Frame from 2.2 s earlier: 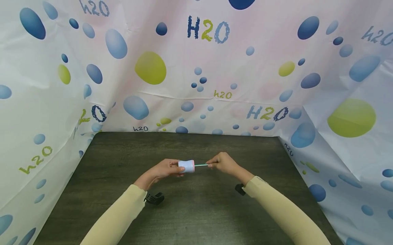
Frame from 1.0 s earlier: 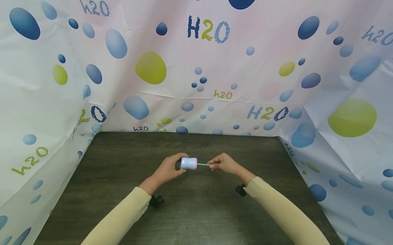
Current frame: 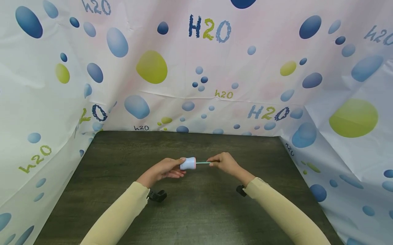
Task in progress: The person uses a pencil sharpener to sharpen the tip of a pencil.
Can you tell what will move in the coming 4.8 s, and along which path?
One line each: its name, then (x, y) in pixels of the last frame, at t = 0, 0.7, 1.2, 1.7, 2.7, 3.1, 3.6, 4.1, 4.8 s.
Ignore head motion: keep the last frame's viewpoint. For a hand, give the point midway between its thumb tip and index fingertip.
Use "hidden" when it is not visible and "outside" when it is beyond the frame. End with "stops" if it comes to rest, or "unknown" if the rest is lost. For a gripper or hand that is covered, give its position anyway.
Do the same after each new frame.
left hand: (184, 164) (185, 164) (186, 163) (185, 163) (185, 165) (185, 163) (185, 163) (186, 164) (180, 155)

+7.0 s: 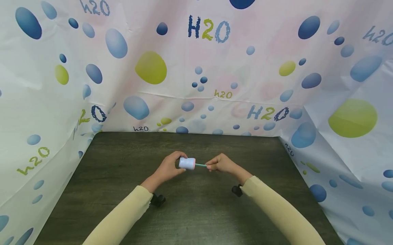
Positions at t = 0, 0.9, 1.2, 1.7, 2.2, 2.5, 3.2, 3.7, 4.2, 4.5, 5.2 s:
left hand: (186, 165) (181, 164) (182, 167) (183, 167) (184, 164) (185, 164) (179, 159) (182, 163) stops

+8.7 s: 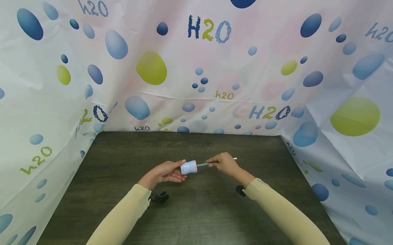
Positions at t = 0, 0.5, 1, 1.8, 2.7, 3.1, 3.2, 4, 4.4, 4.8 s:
left hand: (186, 167) (184, 166) (186, 164) (187, 166) (185, 164) (184, 164) (185, 163) (188, 167) (187, 166) (183, 155)

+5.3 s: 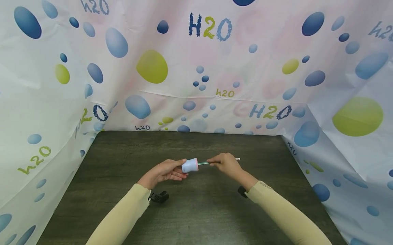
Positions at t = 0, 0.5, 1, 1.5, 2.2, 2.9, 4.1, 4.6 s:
left hand: (186, 165) (187, 163) (189, 165) (190, 158) (188, 164) (186, 160) (188, 157) (187, 167)

